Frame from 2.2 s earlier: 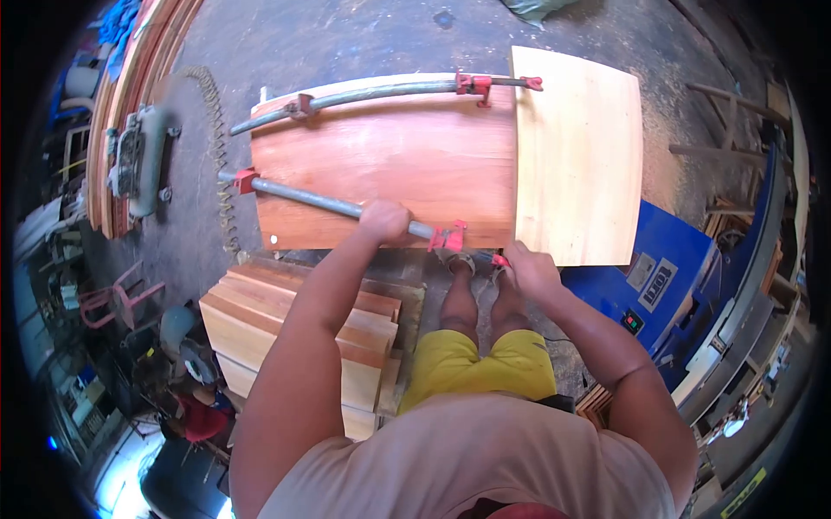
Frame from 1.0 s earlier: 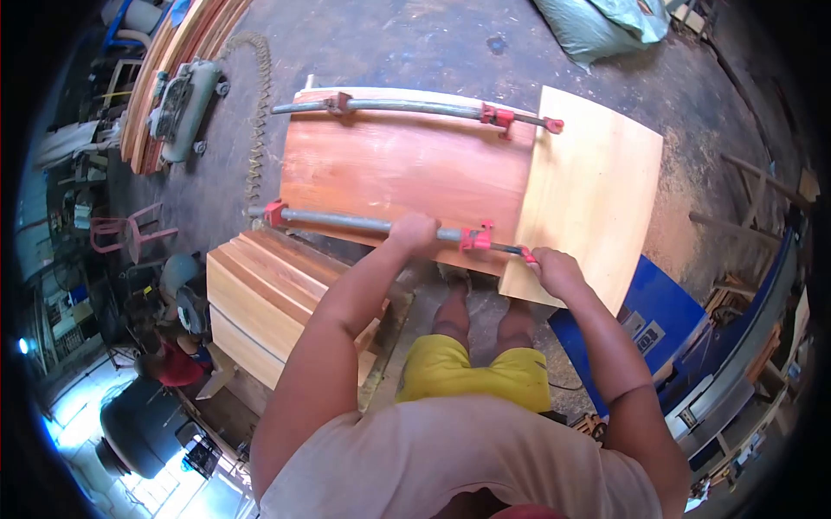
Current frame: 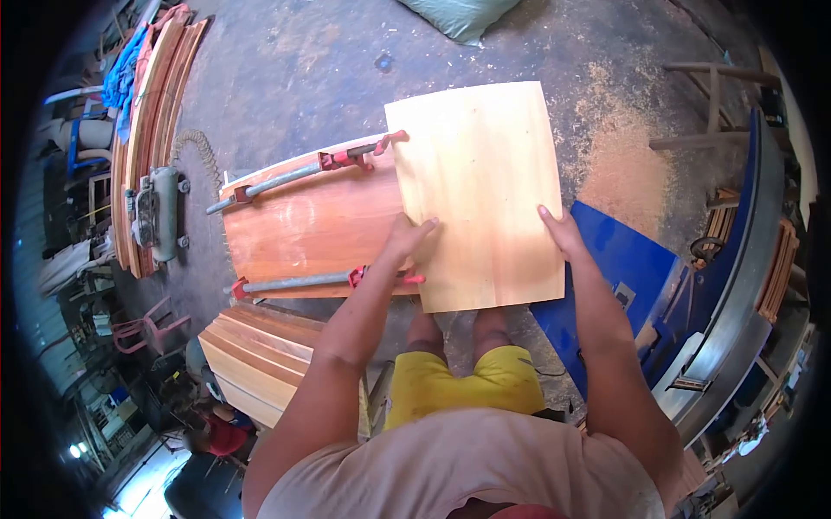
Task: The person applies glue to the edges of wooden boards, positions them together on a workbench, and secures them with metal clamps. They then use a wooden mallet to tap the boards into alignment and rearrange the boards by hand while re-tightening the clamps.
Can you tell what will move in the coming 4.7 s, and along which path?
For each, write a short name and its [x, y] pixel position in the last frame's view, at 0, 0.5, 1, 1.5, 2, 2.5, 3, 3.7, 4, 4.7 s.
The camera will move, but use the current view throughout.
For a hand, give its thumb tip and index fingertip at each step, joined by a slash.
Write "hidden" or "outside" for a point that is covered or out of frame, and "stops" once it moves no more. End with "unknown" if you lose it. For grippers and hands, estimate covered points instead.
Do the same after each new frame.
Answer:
pipe clamp with bright red jaws: [325, 279] [325, 279] [325, 279] [325, 279] [325, 279] [325, 279] [325, 279] [325, 279] [257, 288] [273, 275]
pale yellow wooden board: [441, 201] [480, 201] [485, 184] [272, 252] [265, 239] [277, 233] [273, 229] [282, 227] stops
pale wooden board with pinkish grain: [519, 192] [557, 211] [593, 194] [327, 224] [305, 220] [312, 221] [320, 221] [320, 220] [321, 217] [325, 227]
left hand: [436, 220]/[425, 215] [470, 208]/[451, 199] [471, 202]/[457, 176] [246, 269]/[248, 253] [238, 261]/[241, 248] [248, 256]/[248, 244] [249, 251]/[253, 242] [238, 262]/[234, 265] [233, 283]/[240, 284] [255, 273]/[258, 268]
right hand: [540, 209]/[544, 207] [570, 237]/[574, 229] [603, 237]/[608, 223] [340, 258]/[354, 240] [312, 250]/[328, 236] [322, 252]/[334, 239] [340, 260]/[348, 253] [350, 244]/[358, 237] [327, 222]/[341, 211] [334, 226]/[347, 213]

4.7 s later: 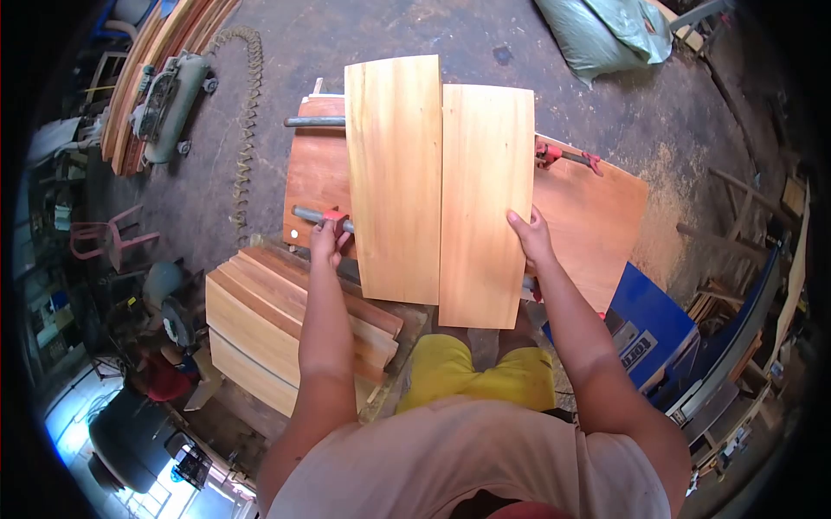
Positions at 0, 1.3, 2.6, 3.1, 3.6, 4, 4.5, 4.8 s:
pipe clamp with bright red jaws: [345, 226] [443, 271] stops
pipe clamp with rusty red jaw: [328, 122] [328, 122] [468, 139] [467, 139] [466, 138] [464, 138] [470, 132] [465, 131]
pale yellow wooden board: [396, 179] [493, 224] [523, 225] stops
pale wooden board with pinkish grain: [486, 205] [527, 103] [527, 103] [527, 103] [527, 103] [527, 103] [527, 103] hidden
left hand: [331, 217]/[333, 211] [447, 235]/[446, 233] [412, 136]/[400, 124] [418, 135]/[409, 137] [414, 144]/[409, 143] [415, 137]/[403, 129] [433, 182]/[406, 161] [448, 323]/[442, 317]
right hand: [509, 211]/[512, 200] [543, 256]/[557, 225] [589, 181]/[592, 165] [588, 178]/[591, 165] [587, 175]/[587, 165] [589, 178]/[593, 165] [585, 177]/[590, 164] [599, 194]/[608, 160]

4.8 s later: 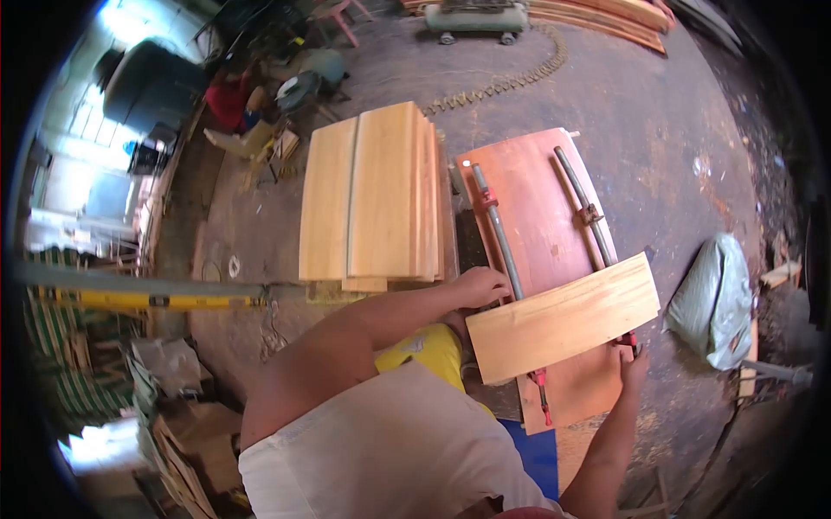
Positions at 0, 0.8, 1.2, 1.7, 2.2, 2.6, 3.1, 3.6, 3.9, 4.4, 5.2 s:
wooden mallet: hidden hidden hidden hidden hidden hidden hidden [266, 159] [266, 159] [268, 160] [221, 143]
left hand: [508, 294]/[504, 290] [457, 340]/[457, 338] [357, 414]/[362, 415] [314, 398]/[317, 394] [247, 400]/[251, 401] [260, 422]/[265, 424] [176, 329]/[178, 331] [189, 245]/[191, 248] [213, 180]/[216, 180] [231, 183]/[232, 184] [208, 183]/[209, 184]
right hand: [621, 354]/[643, 345] [588, 452]/[609, 446] [585, 406]/[604, 393] [366, 366]/[366, 345] [226, 341]/[226, 332] [204, 322]/[207, 315] [233, 247]/[239, 244] [214, 195]/[221, 193] [252, 185]/[258, 185] [270, 176]/[275, 173] [227, 155]/[230, 152]

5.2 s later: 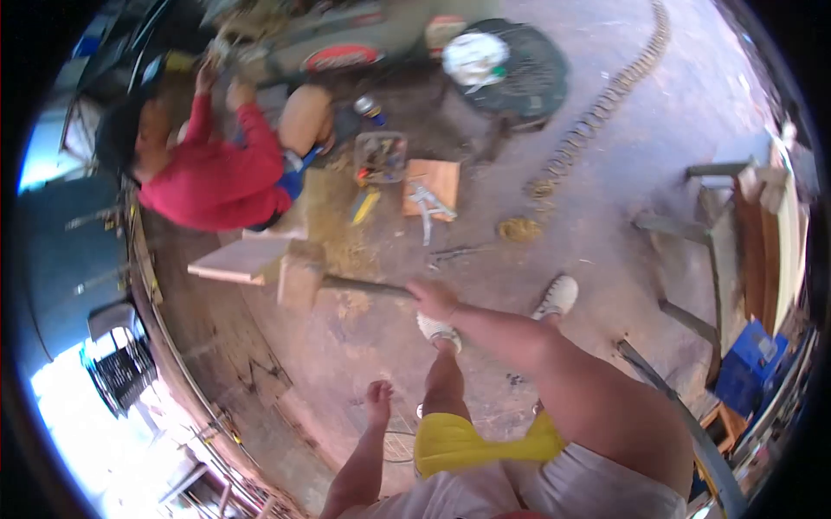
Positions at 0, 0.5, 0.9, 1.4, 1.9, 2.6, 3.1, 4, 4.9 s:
wooden mallet: [327, 280] [763, 164] hidden hidden hidden [805, 227] [802, 227] [798, 222] [793, 216]
left hand: [384, 384]/[385, 383] [559, 268]/[551, 273] [610, 61]/[602, 54] unknown
right hand: [410, 300]/[408, 288] [776, 219]/[766, 209] unknown

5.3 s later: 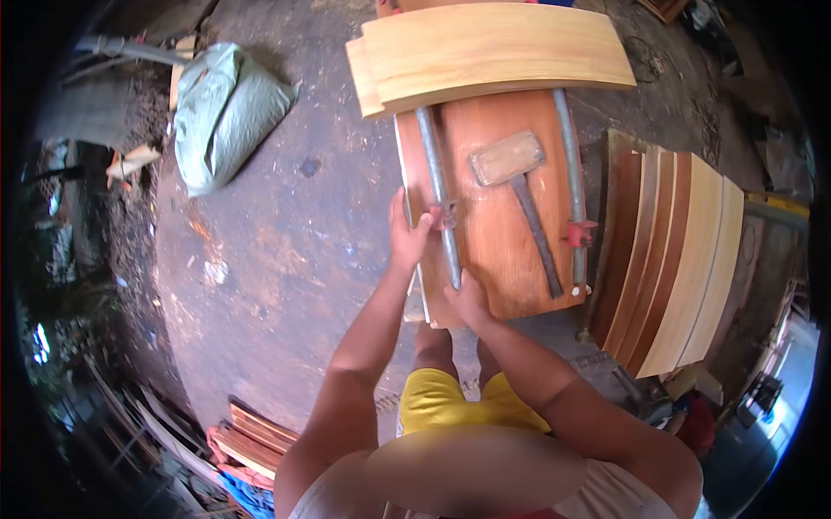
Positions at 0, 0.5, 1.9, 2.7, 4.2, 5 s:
pipe clamp with rusty red jaw: [428, 136] [431, 140] [427, 110] outside stops
pale yellow wooden board: [500, 47] [500, 47] [500, 47] [522, 97] [506, 138] [500, 140]
pale wooden board with pinkish grain: [362, 78] [362, 78] hidden [483, 42] [474, 61] [474, 59]
left hand: [436, 218]/[399, 189] [459, 209]/[452, 191] [421, 26]/[411, 16] [404, 68]/[436, 50] [475, 23]/[463, 27] [479, 19]/[467, 30]
right hand: [447, 282]/[456, 281] [444, 276]/[452, 283] [446, 272]/[455, 269] [531, 115]/[519, 125] [508, 156]/[499, 164] [513, 217]/[528, 218]

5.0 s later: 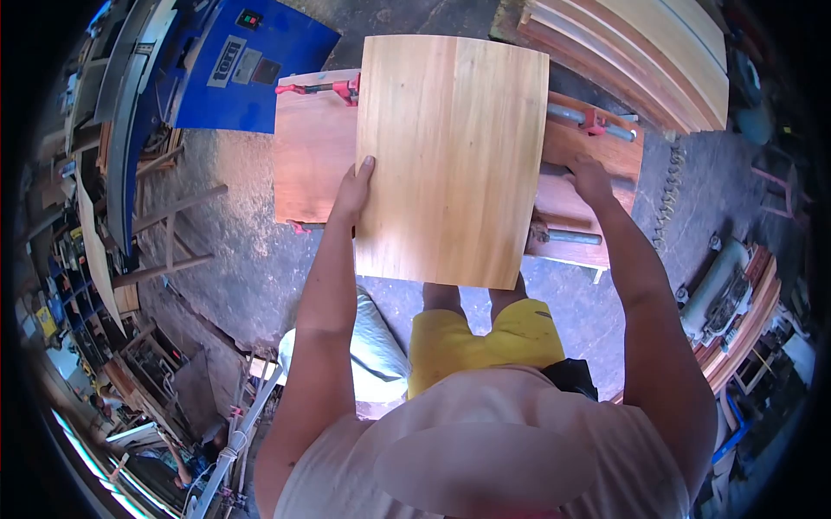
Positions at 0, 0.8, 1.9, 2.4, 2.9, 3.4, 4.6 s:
pale yellow wooden board: [493, 162] [496, 160] [463, 157] [475, 157] [485, 158] [487, 160] [578, 107]
pale wooden board with pinkish grain: [403, 158] [406, 161] [399, 156] [406, 152] [398, 152] [402, 158] [451, 162]
left hand: [371, 156]/[372, 161] [379, 166]/[376, 165] [381, 170]/[360, 144] [382, 182]/[366, 156] [373, 159]/[365, 157] [409, 191]/[373, 167] [430, 175]/[406, 156]
right hand: [564, 180]/[568, 165] [518, 144]/[533, 133] [519, 143]/[531, 139] [527, 146]/[541, 147] [506, 155]/[522, 143] [510, 179]/[511, 168] [620, 169]/[619, 151]

